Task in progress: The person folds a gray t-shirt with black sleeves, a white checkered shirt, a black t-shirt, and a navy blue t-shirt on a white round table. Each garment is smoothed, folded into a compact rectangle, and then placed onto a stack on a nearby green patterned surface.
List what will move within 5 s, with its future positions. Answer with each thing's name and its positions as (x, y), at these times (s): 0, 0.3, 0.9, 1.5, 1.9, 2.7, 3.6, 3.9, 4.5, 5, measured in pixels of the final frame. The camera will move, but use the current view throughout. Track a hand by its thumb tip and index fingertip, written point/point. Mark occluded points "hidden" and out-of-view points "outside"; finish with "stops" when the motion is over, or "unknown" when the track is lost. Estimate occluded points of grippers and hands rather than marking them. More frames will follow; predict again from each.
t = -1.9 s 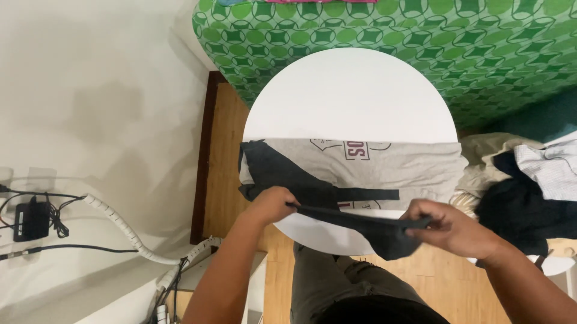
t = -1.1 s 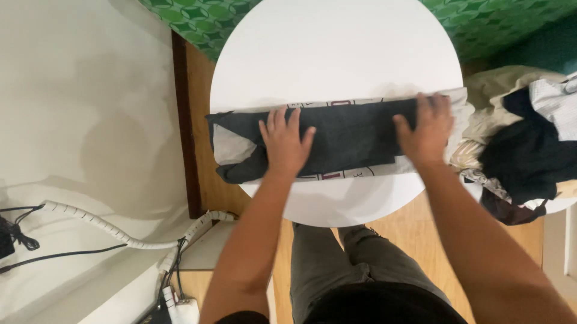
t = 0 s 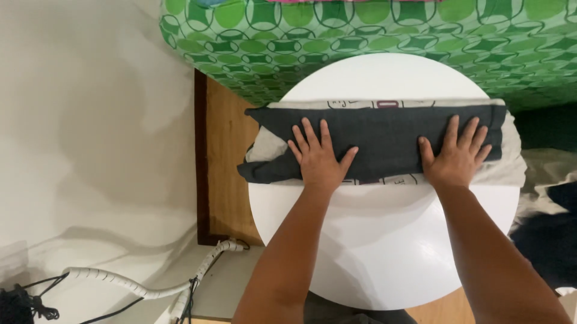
gray t-shirt with black sleeves: (383, 144) (383, 149) (395, 152) (388, 165) (385, 165) (397, 158) (405, 186) (399, 203) (401, 222) (412, 237)
left hand: (355, 149)/(321, 120) (320, 126)/(307, 106) (330, 131)/(310, 106) (369, 164)/(345, 138) (333, 116)/(308, 94) (404, 180)/(381, 141) (407, 283)/(384, 261) (391, 300)/(381, 287) outside/(347, 293) (386, 283)/(383, 257)
right hand: (421, 141)/(457, 116) (352, 138)/(371, 110) (468, 145)/(516, 135) (480, 198)/(527, 195) (437, 175)/(458, 146) (441, 204)/(473, 184) (425, 264)/(418, 259) (415, 294)/(406, 277) outside/(403, 317) (453, 281)/(440, 263)

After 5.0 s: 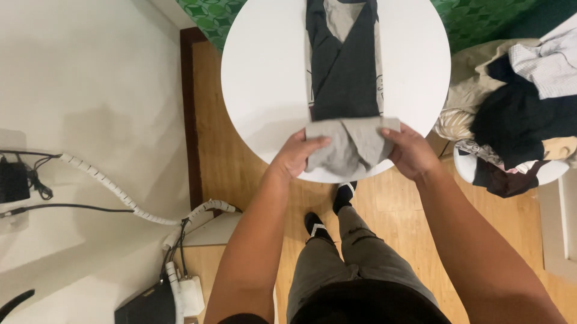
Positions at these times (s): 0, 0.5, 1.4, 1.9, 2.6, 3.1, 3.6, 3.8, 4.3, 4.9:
gray t-shirt with black sleeves: (346, 99) (337, 81) (342, 85) (340, 83) (341, 95) (335, 87) (333, 93) (329, 94) (327, 79) (330, 72)
left hand: (329, 142)/(329, 131) (321, 108)/(327, 110) (320, 131)/(308, 132) (318, 125)/(320, 127) (317, 133)/(311, 137) (314, 108)/(293, 92) (316, 113)/(313, 93) (331, 112)/(328, 93) (330, 96)/(320, 64) (316, 33)/(316, 23)
right hand: (382, 129)/(375, 124) (375, 99)/(360, 104) (370, 125)/(378, 132) (371, 117)/(367, 114) (375, 132)/(371, 136) (361, 83)/(358, 81) (368, 93)/(373, 76) (342, 109)/(337, 88) (333, 92)/(331, 72) (344, 23)/(340, 22)

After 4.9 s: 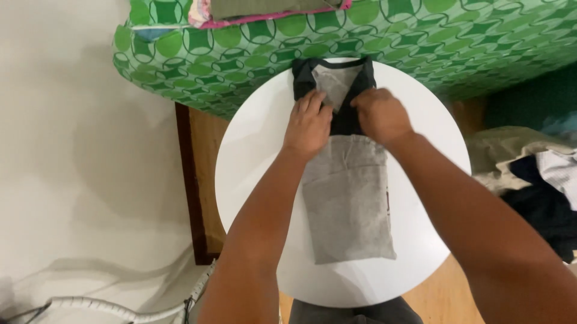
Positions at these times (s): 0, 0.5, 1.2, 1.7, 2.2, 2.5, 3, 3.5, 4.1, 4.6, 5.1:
gray t-shirt with black sleeves: (344, 164) (354, 168) (345, 176) (345, 201) (343, 208) (348, 208) (330, 202) (336, 205) (337, 195) (341, 197) (335, 194)
left hand: (327, 119)/(327, 107) (322, 85)/(325, 69) (304, 92)/(301, 79) (321, 237)/(328, 232) (313, 258)/(319, 251) (346, 248)/(338, 230) (360, 227)/(338, 191) (321, 202)/(311, 177) (357, 220)/(331, 196) (340, 211)/(317, 192) (314, 215)/(288, 199)
right hand: (361, 113)/(355, 109) (366, 87)/(371, 63) (377, 81)/(377, 70) (394, 211)/(388, 207) (383, 241)/(379, 236) (386, 230)/(376, 222) (348, 193)/(334, 171) (364, 225)/(371, 227) (298, 169)/(301, 158) (350, 215)/(350, 190) (360, 215)/(373, 184)

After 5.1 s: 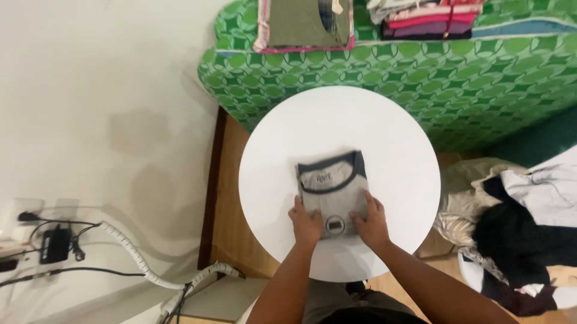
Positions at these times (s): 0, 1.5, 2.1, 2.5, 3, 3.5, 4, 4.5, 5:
gray t-shirt with black sleeves: (334, 193) (310, 63) (323, 25) (322, 1) (325, 7) outside outside stops
left hand: (315, 209)/(295, 195) (293, 90)/(308, 81) (286, 54)/(294, 46) (301, 21)/(281, 2) (329, 28)/(325, 10) (328, 39)/(324, 16) (373, 208)/(379, 188) (449, 296)/(456, 291) (507, 265)/(511, 257)
right hand: (353, 214)/(367, 190) (347, 74)/(350, 64) (359, 23)/(365, 18) (363, 12)/outside (340, 25)/(346, 3) (354, 46)/(355, 19) (373, 203)/(372, 183) (453, 297)/(460, 283) (563, 289)/(564, 282)

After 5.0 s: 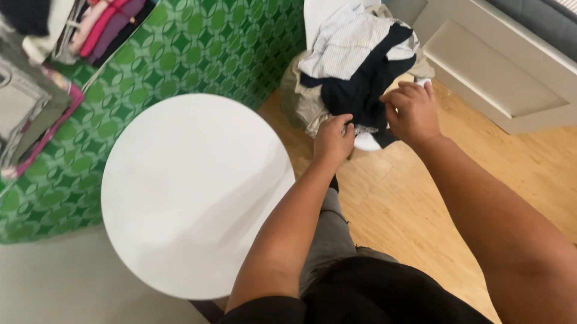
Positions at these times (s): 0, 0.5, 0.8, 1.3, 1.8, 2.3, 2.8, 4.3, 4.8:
white checkered shirt: (347, 43) (376, 58) (383, 53) (324, 8) outside (125, 141) (70, 118) (14, 183) (12, 209)
left hand: (352, 126)/(350, 117) (350, 86)/(343, 71) (355, 86)/(347, 71) (351, 45)/(343, 42) (290, 69)/(259, 66) outside (47, 203)/(55, 168) outside outside
right hand: (389, 105)/(384, 100) (354, 60)/(350, 58) (345, 66)/(340, 64) outside outside (33, 120)/outside outside outside outside

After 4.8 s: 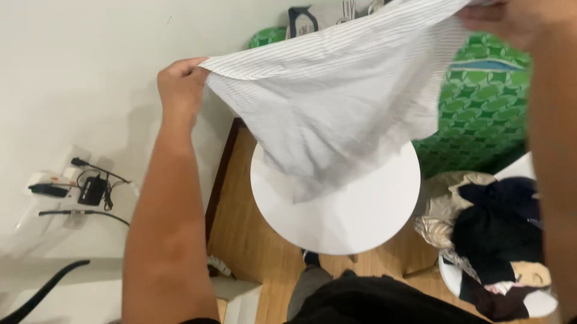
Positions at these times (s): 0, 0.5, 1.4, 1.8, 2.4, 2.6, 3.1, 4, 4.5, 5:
white checkered shirt: (338, 103) (327, 71) (331, 154) (341, 158) (341, 161) (346, 159) stops
left hand: (207, 70)/(211, 65) (261, 132)/(267, 117) (312, 203)/(304, 187) (349, 198)/(346, 184) (390, 159)/(384, 140) (399, 162)/(388, 139) (399, 163)/(389, 141) (399, 162)/(394, 143) (400, 166)/(390, 140) (338, 163)/(333, 147)
right hand: outside (423, 7)/(413, 12) (393, 200)/(406, 184) (433, 197)/(438, 197) (401, 137)/(404, 142) (398, 143)/(398, 142) (440, 137)/(443, 140) (446, 151)/(449, 157) (447, 163)/(452, 161) (385, 180)/(398, 166)

